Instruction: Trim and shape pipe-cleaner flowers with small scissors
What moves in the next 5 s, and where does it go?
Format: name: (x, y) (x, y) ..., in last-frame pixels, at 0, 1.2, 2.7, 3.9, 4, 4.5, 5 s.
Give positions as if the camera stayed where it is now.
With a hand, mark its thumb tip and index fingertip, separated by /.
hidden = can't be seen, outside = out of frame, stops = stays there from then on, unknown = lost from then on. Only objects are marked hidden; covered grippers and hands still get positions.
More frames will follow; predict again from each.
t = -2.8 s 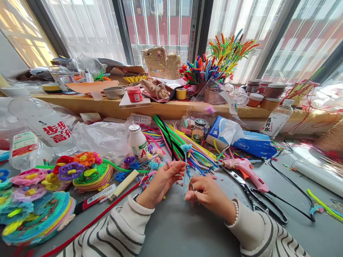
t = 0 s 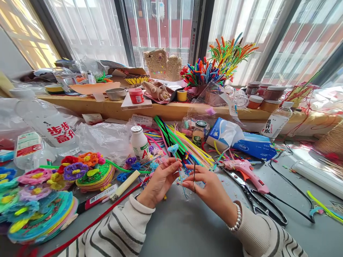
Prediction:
small metal scissors: (195, 180) (184, 200) (185, 204) (185, 202) stops
right hand: (184, 184)/(184, 185) (181, 224)/(182, 217) (182, 222)/(183, 226) (181, 217)/(188, 231) (180, 219)/(190, 232) (185, 213)/(189, 231) (180, 213)/(193, 231)

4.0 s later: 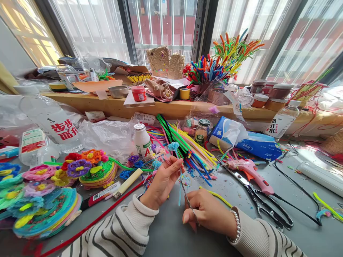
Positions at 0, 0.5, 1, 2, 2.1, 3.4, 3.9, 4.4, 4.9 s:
right hand: (184, 218)/(193, 231) (189, 212)/(192, 230) (184, 212)/(197, 231) (179, 216)/(195, 228) (179, 215)/(196, 229) (181, 213)/(200, 224) (182, 218)/(193, 222) (183, 205)/(196, 224) (186, 216)/(192, 222)

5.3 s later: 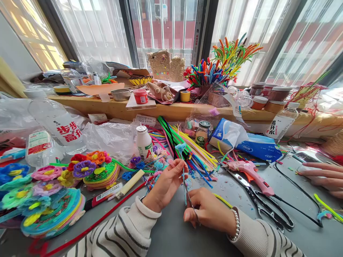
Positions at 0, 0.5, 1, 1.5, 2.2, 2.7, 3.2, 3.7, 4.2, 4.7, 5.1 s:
right hand: (185, 218)/(194, 226) (186, 215)/(199, 229) (187, 217)/(198, 231) (186, 215)/(195, 232) (188, 213)/(198, 226) (181, 216)/(198, 219) (190, 220)/(191, 223) (186, 221)/(194, 223) (188, 217)/(191, 222) (180, 220)/(194, 223) (186, 216)/(194, 225)

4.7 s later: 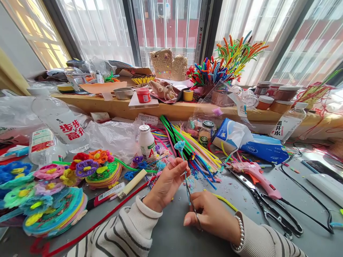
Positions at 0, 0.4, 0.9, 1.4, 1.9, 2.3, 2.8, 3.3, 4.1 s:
light blue pipe-cleaner flower with stem: (183, 160) (182, 159) (184, 161) (181, 158) (195, 168) (200, 174) (197, 171) (193, 164) (197, 167)
small metal scissors: (191, 202) (194, 200) (192, 203) (197, 195) (201, 192) (203, 195) (200, 192) (206, 180) (201, 189)
left hand: (186, 163)/(182, 167) (185, 162)/(181, 166) (187, 163)/(182, 168) (183, 159)/(181, 162) (195, 170)/(195, 174) (199, 177)/(200, 182) (198, 175)/(198, 182) (194, 169)/(191, 170) (197, 172)/(193, 178)
right hand: (185, 223)/(198, 226) (191, 219)/(198, 227) (181, 225)/(200, 223) (191, 205)/(205, 225) (193, 204)/(193, 228) (196, 208)/(195, 232) (201, 200)/(197, 222) (206, 191)/(197, 197) (193, 195)/(201, 201)

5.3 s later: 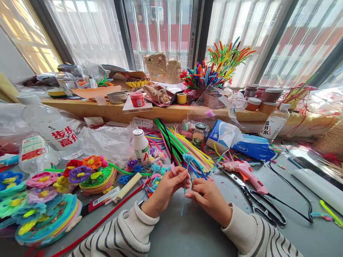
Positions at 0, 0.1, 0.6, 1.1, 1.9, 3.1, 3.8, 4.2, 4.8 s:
light blue pipe-cleaner flower with stem: (188, 168) (187, 169) (187, 171) (188, 169) (191, 186) (189, 168) (189, 167) (188, 168) (185, 165)
small metal scissors: (193, 188) (193, 188) (193, 189) (194, 188) (206, 172) (194, 191) (194, 187) (194, 192) (192, 188)
left hand: (188, 173)/(187, 179) (188, 173)/(187, 180) (188, 174)/(187, 181) (189, 173)/(188, 178) (194, 179)/(195, 184) (191, 180)/(185, 169) (191, 180)/(184, 171) (191, 183)/(185, 177) (189, 178)/(184, 182)
right hand: (185, 193)/(193, 206) (185, 194)/(194, 207) (183, 196)/(195, 206) (185, 192)/(195, 207) (195, 173)/(192, 178) (193, 194)/(189, 211) (193, 194)/(193, 212) (191, 201)/(192, 213) (194, 201)/(185, 210)

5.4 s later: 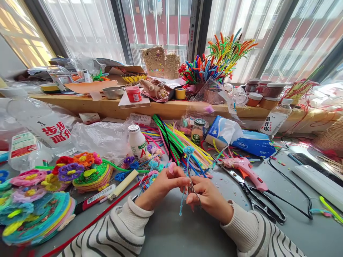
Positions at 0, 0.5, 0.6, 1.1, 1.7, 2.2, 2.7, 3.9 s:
light blue pipe-cleaner flower with stem: (188, 165) (188, 165) (188, 165) (190, 166) (190, 168) (190, 167) (189, 163) (175, 162)
small metal scissors: (192, 187) (193, 187) (193, 187) (191, 186) (193, 186) (194, 186) (195, 180) (199, 175)
left hand: (190, 181)/(184, 185) (190, 180)/(184, 184) (190, 180)/(185, 185) (190, 180)/(184, 185) (192, 182)/(185, 186) (191, 182)/(186, 186) (190, 176)/(186, 182) (176, 161)/(174, 163)
right hand: (187, 199)/(189, 212) (194, 196)/(192, 215) (194, 196)/(193, 215) (188, 194)/(196, 215) (195, 196)/(193, 213) (197, 192)/(192, 214) (194, 186)/(196, 211) (192, 178)/(184, 201)

